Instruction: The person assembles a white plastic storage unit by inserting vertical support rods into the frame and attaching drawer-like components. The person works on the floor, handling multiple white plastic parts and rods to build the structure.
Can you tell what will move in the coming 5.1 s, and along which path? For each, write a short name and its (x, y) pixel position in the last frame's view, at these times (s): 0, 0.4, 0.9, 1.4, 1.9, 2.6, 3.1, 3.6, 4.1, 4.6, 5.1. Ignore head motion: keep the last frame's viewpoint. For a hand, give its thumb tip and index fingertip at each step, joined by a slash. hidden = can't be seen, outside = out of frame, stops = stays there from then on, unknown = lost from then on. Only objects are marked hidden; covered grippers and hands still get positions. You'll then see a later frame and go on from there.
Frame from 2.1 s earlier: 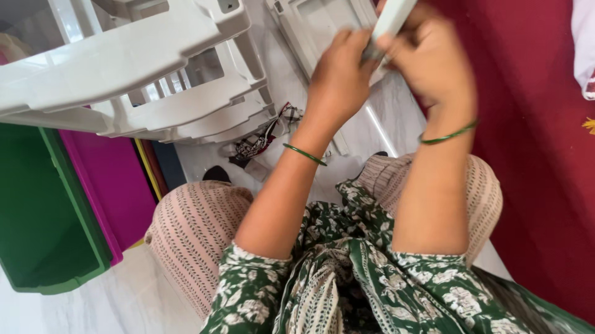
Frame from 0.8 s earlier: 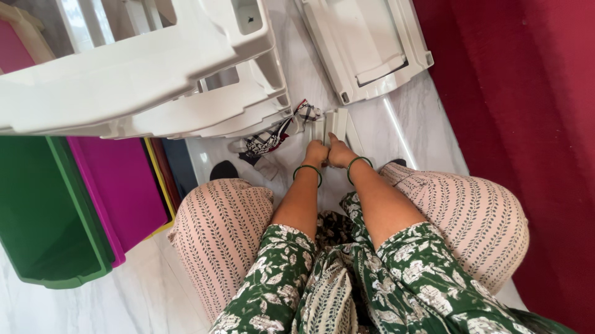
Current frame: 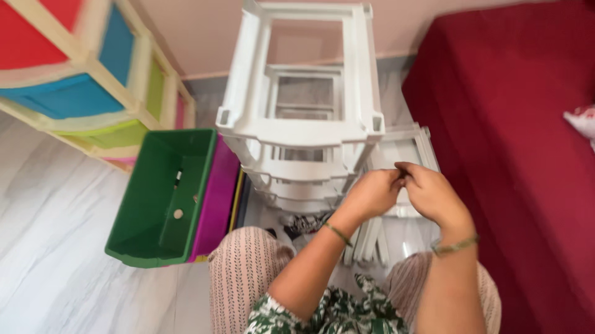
white plastic support rod: (249, 5) (249, 5) outside outside outside outside outside outside (438, 133) (398, 193) (361, 229)
left hand: (399, 180)/(399, 179) (296, 58)/(293, 48) outside outside outside outside outside outside (436, 142)/(434, 130) (388, 203)/(386, 198) (352, 238)/(352, 232)
right hand: (406, 178)/(398, 163) (300, 51)/(284, 35) outside outside outside outside outside (298, 4)/(298, 1) (443, 158)/(471, 132) (392, 208)/(394, 196) (354, 245)/(365, 232)

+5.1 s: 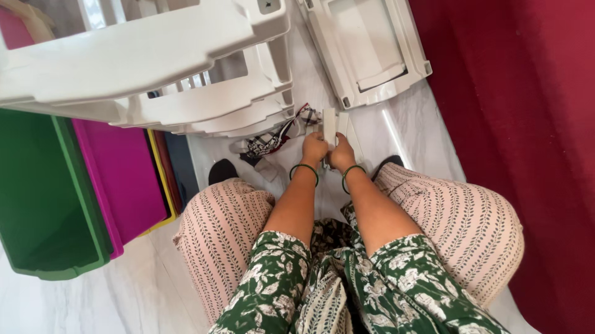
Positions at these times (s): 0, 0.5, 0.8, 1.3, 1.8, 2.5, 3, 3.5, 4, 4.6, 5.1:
white plastic shelf frame: (130, 42) (130, 42) (130, 42) (130, 42) (130, 42) outside outside outside outside outside outside
left hand: (325, 141)/(324, 134) (329, 152)/(329, 142) (332, 152)/(333, 144) (329, 91)/(335, 78) (165, 80)/(151, 38) (27, 69)/outside (40, 66)/outside (32, 75)/outside (246, 60)/(236, 46) (224, 14)/(245, 6) (209, 0)/(245, 1)
right hand: (325, 152)/(337, 133) (320, 164)/(339, 141) (322, 160)/(336, 140) (333, 86)/(334, 72) (160, 69)/(145, 13) (149, 65)/(153, 0) (128, 53)/outside (121, 70)/outside outside outside outside

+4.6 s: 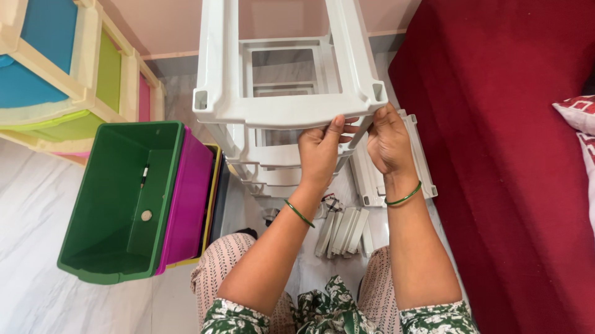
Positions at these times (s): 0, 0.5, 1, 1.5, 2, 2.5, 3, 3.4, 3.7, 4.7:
white plastic shelf frame: (288, 51) (289, 48) (287, 45) (285, 36) (283, 33) (287, 28) (287, 22) (282, 13) (286, 2) (326, 19)
left hand: (340, 117)/(349, 116) (342, 110)/(356, 115) (337, 110)/(345, 110) (287, 113)/(294, 125) (227, 108)/(198, 106) (237, 100)/(192, 76) (202, 58)/(188, 55) (179, 56)/(174, 33) (151, 43)/(141, 1) (188, 34)/(179, 15)
right hand: (385, 108)/(366, 96) (391, 108)/(365, 99) (389, 96)/(390, 66) (381, 84)/(388, 58) (385, 78)/(393, 56) (389, 71)/(397, 49) (388, 59)/(392, 40) (407, 47)/(400, 24) (432, 40)/(428, 4) (462, 43)/(462, 9)

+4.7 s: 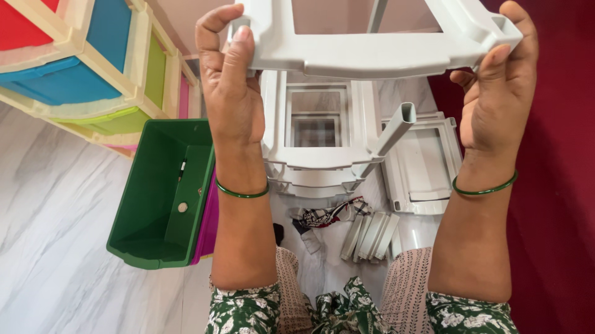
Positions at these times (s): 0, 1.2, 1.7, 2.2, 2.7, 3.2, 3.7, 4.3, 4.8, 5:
white plastic shelf frame: (367, 26) (500, 136) (477, 142) (431, 148) (411, 157) (404, 164) (397, 166) (405, 162) (415, 167) (415, 167)
left hand: (243, 38)/(237, 21) (441, 157)/(431, 133) (424, 178)/(418, 157) (389, 193)/(374, 155) (376, 202)/(362, 180) (374, 207)/(360, 186) (369, 211)/(356, 189) (383, 211)/(367, 191) (395, 172)/(385, 155) (382, 162)/(379, 147)
right hand: (501, 51)/(501, 19) (569, 154)/(578, 141) (530, 170)/(541, 156) (478, 184)/(491, 173) (458, 192)/(470, 182) (451, 203)/(460, 190) (438, 203)/(450, 194) (435, 191)/(446, 179) (399, 150)/(404, 130) (382, 147)/(383, 125)

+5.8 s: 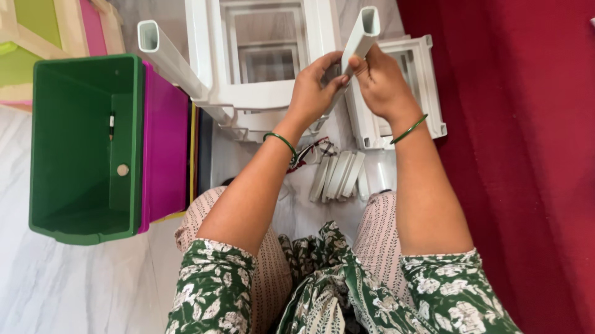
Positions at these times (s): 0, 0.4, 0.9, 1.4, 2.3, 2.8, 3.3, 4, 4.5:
white plastic support rod: (358, 42) (352, 53) (349, 60) (351, 60) (352, 48) (356, 46) (357, 43) (394, 80) (377, 106)
left hand: (345, 79)/(341, 54) (339, 80)/(337, 55) (340, 80)/(336, 54) (339, 81)/(338, 53) (339, 79)/(337, 48) (339, 77)/(340, 45) (338, 74)/(340, 40) (377, 97)/(375, 78) (365, 134)/(363, 129)
right hand: (350, 56)/(353, 50) (344, 61)/(350, 48) (340, 67)/(350, 42) (337, 74)/(352, 38) (335, 68)/(350, 41) (338, 65)/(353, 35) (338, 59)/(356, 31) (372, 80)/(378, 77) (362, 124)/(375, 121)

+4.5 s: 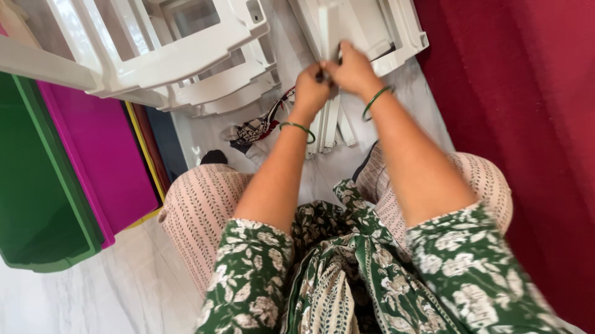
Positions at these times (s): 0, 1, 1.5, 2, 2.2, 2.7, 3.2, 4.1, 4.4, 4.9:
white plastic support rod: (328, 42) (330, 111) (332, 107) hidden hidden hidden hidden hidden hidden hidden
white plastic support rod: (46, 67) (46, 67) (46, 67) (46, 67) (46, 67) (46, 67) (38, 43) (78, 51) stops
left hand: (331, 78)/(328, 71) (324, 137)/(324, 117) (325, 128)/(326, 111) (289, 70)/(292, 53) (237, 36)/(237, 10) (87, 62)/(84, 56) (100, 64)/(82, 49) (120, 75)/(86, 45) (116, 75)/(84, 43) (123, 74)/(83, 42)
right hand: (325, 66)/(340, 57) (323, 127)/(337, 114) (324, 120)/(342, 103) (301, 51)/(312, 27) (255, 3)/outside (91, 56)/(63, 33) (111, 95)/(60, 59) (112, 94)/(81, 58) (114, 94)/(79, 56) (110, 92)/(71, 56)

